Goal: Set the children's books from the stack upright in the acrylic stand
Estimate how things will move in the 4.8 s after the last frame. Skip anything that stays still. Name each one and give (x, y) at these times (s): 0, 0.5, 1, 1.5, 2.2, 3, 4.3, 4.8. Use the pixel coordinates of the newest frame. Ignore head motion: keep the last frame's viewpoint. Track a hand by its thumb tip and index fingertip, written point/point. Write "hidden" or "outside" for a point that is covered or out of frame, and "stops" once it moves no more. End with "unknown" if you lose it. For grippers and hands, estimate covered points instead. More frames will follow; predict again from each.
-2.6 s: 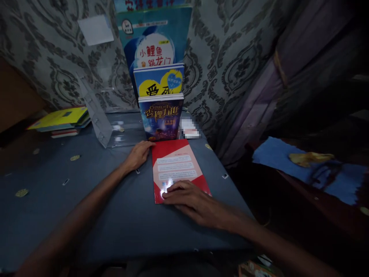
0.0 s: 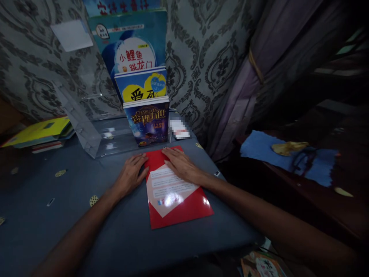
red-bordered picture puzzle book: (172, 185) (173, 183) (172, 183) (174, 181) (173, 195) (165, 176) (169, 187) (169, 188)
left hand: (147, 167)/(150, 159) (148, 167)/(150, 160) (165, 188)/(169, 177) (190, 227)/(184, 191) (179, 245)/(186, 222) (162, 125)/(156, 129) (147, 177)/(150, 173) (148, 177)/(151, 169)
right hand: (165, 161)/(159, 152) (177, 157)/(171, 149) (177, 157)/(172, 150) (177, 157)/(172, 149) (183, 170)/(174, 163) (194, 206)/(181, 199) (138, 169)/(132, 161) (167, 157)/(161, 150)

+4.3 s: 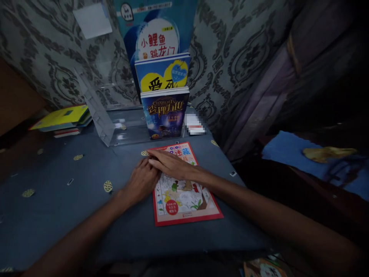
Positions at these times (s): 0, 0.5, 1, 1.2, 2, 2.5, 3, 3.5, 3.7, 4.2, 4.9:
red-bordered picture puzzle book: (180, 182) (180, 182) (178, 180) (177, 179) (178, 179) (177, 175) (177, 174) (174, 174) (173, 176) (171, 180) (173, 184)
left hand: (159, 170)/(161, 165) (159, 170)/(162, 162) (178, 167)/(182, 156) (201, 202)/(209, 188) (178, 235)/(184, 196) (156, 177)/(155, 159) (154, 175)/(155, 159) (155, 174)/(156, 158) (154, 171)/(156, 157) (200, 168)/(186, 160) (198, 158)/(188, 163)
right hand: (150, 161)/(144, 153) (179, 152)/(174, 144) (186, 146)/(178, 142) (184, 146)/(177, 141) (184, 151)/(177, 143) (184, 151)/(177, 143) (184, 151)/(177, 143) (185, 150)/(178, 142) (188, 147)/(181, 139) (196, 139)/(188, 137) (209, 135)/(199, 137)

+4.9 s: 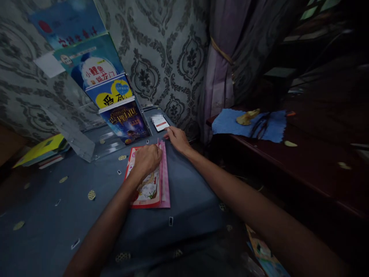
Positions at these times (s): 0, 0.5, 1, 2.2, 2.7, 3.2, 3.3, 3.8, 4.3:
left hand: (158, 148)/(155, 155) (165, 165)/(159, 162) (162, 204)/(164, 190) (135, 178)/(137, 163) (134, 160)/(133, 152) stops
right hand: (166, 128)/(162, 132) (160, 141)/(158, 141) (154, 149)/(152, 148) (163, 203)/(155, 180) (163, 202)/(155, 177) (150, 160)/(149, 151) (151, 153)/(150, 144) (153, 150)/(152, 142) (153, 159)/(152, 147)

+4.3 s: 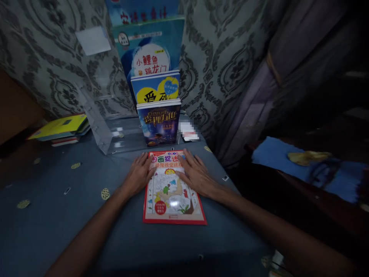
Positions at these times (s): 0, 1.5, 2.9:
red-bordered picture puzzle book: (172, 185) (169, 184) (143, 168)
left hand: (155, 168)/(153, 157) (155, 166)/(155, 162) (128, 176)/(130, 155)
right hand: (176, 171)/(176, 156) (176, 214)/(176, 180) (163, 170)/(167, 166)

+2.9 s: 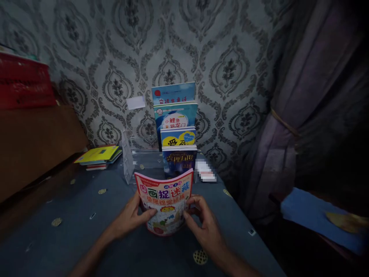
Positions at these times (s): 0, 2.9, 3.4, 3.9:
red-bordered picture puzzle book: (165, 203) (139, 116) (139, 116) hidden
left hand: (155, 209)/(155, 189) (127, 110)/(127, 115) (127, 112)/(126, 115) unknown
right hand: (184, 209)/(187, 205) (152, 162)/(145, 161) (166, 185)/(160, 182) (170, 197)/(164, 193)

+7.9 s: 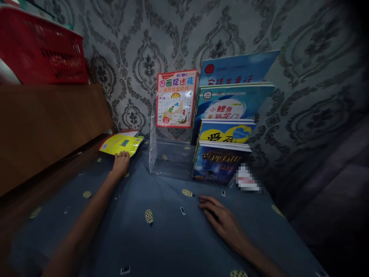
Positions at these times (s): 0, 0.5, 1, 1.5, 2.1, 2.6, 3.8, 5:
yellow book: (122, 145) (121, 155) (120, 170) (120, 175) (120, 176) (122, 191) (211, 237) (234, 242)
left hand: (126, 160)/(129, 154) (125, 172)/(127, 170) (123, 185)/(125, 183) (121, 170)/(119, 167) (120, 164)/(118, 159) (123, 175)/(121, 169) (187, 208)/(180, 197) (192, 215)/(196, 205)
right hand: (203, 210)/(197, 210) (203, 210)/(196, 209) (203, 211)/(196, 210) (203, 211)/(195, 209) (207, 212)/(200, 210) (207, 214)/(199, 210) (201, 234)/(197, 232) (201, 223)/(192, 207)

